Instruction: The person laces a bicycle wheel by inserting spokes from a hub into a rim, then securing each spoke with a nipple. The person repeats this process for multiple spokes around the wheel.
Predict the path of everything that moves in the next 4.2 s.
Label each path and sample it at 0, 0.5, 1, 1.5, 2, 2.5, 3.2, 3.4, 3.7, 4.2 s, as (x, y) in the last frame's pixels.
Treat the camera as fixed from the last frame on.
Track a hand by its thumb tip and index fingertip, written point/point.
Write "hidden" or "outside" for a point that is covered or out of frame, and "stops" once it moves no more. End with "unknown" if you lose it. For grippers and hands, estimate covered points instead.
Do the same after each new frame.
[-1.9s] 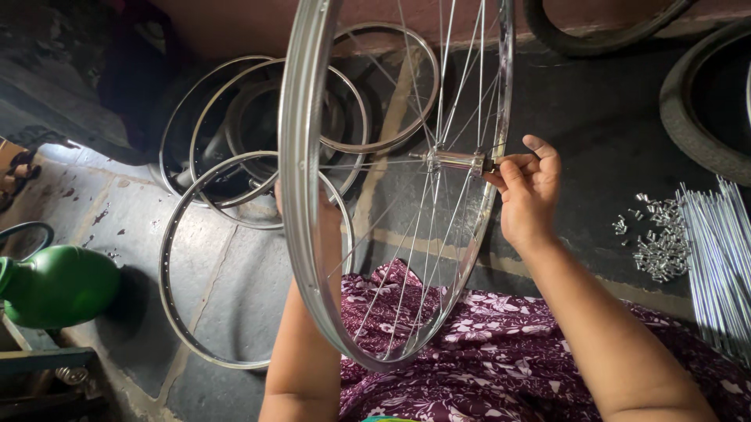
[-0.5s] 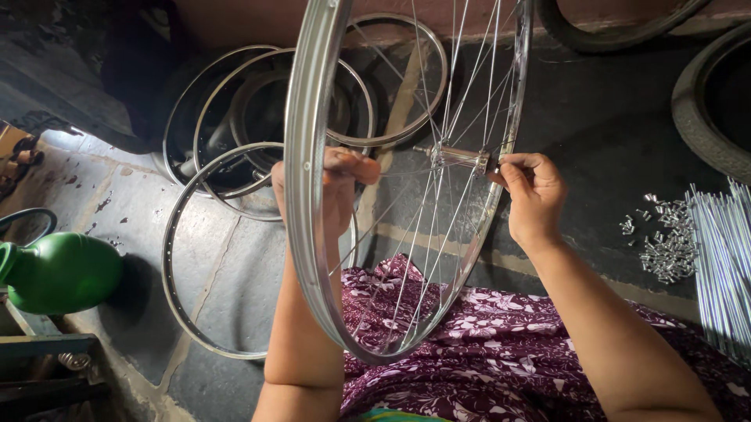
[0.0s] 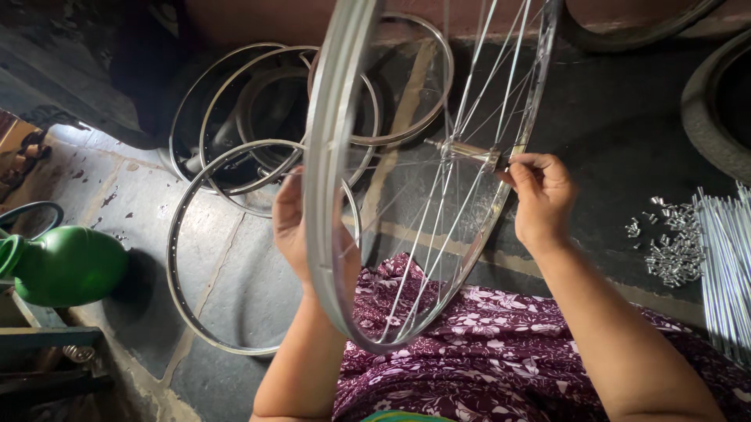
partly laced silver bicycle wheel: (448, 150) (438, 153) (438, 157) (447, 156) (430, 167) (462, 157) (444, 137) (441, 129) (446, 128) (447, 129)
left hand: (317, 191)/(302, 170) (374, 173)/(312, 168) (346, 180)/(365, 157) (363, 278)/(363, 265) (391, 380)/(380, 312) (379, 333)/(396, 288) (382, 303)/(399, 264) (382, 291)/(401, 250) (394, 279)/(412, 233) (430, 269)/(443, 224)
right hand: (516, 163)/(518, 161) (505, 170)/(506, 168) (509, 167)/(509, 165) (516, 163)/(517, 160) (508, 170)/(509, 164) (581, 163)/(583, 148) (614, 221)/(608, 209) (638, 208)/(651, 211) (666, 204)/(677, 205) (616, 213)/(614, 208)

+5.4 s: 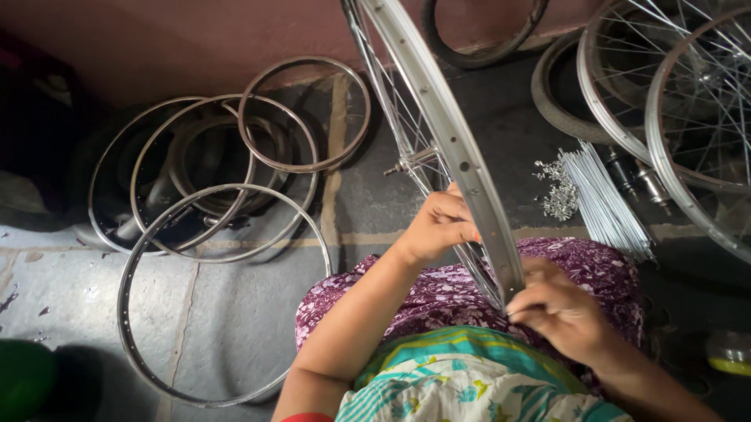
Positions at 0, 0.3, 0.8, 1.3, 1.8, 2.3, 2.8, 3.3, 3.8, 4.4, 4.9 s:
partly laced silver bicycle wheel: (437, 152) (436, 152) (432, 154) (432, 152) (432, 152) (434, 152) (435, 151) (435, 149) (435, 148) (368, 136) (400, 114)
small silver spoke nipple: hidden (544, 252) (503, 225) (502, 236) (500, 236) hidden hidden hidden hidden hidden hidden
left hand: (481, 239)/(485, 233) (489, 235)/(495, 227) (492, 237)/(496, 227) (495, 235)/(501, 227) (491, 233)/(499, 223) (491, 227)/(500, 230) (487, 236)/(498, 231) (490, 237)/(500, 230) (490, 225)/(503, 227) (341, 233)/(321, 179) (379, 254)/(365, 222)
right hand: (516, 313)/(513, 306) (546, 256)/(554, 244) (504, 237)/(500, 231) (506, 241)/(509, 238) (507, 248)/(499, 239) (527, 273)/(537, 250) (516, 301)/(544, 275) (508, 302)/(535, 277) (499, 310)/(511, 267) (436, 262)/(428, 225) (603, 202)/(615, 193)

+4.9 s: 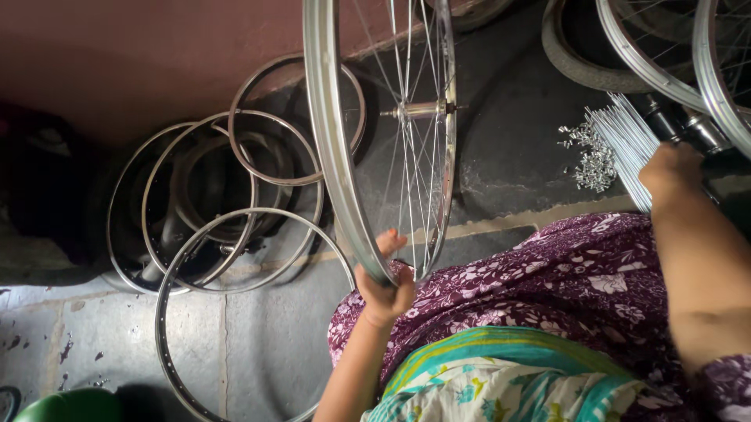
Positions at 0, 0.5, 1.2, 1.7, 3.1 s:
partly laced silver bicycle wheel: (397, 113) (390, 134) (361, 138) (360, 144) (381, 149)
thin steel spoke: hidden hidden (463, 136) (443, 163) (447, 146)
left hand: (401, 268)/(380, 240) (360, 273)/(313, 225) (294, 283)/(239, 233) (294, 284)/(239, 237) (308, 291)/(261, 245)
right hand: (646, 158)/(659, 146) (664, 157)/(679, 157) (501, 160)/(490, 148) (484, 176)/(471, 170) (490, 140)/(476, 143)

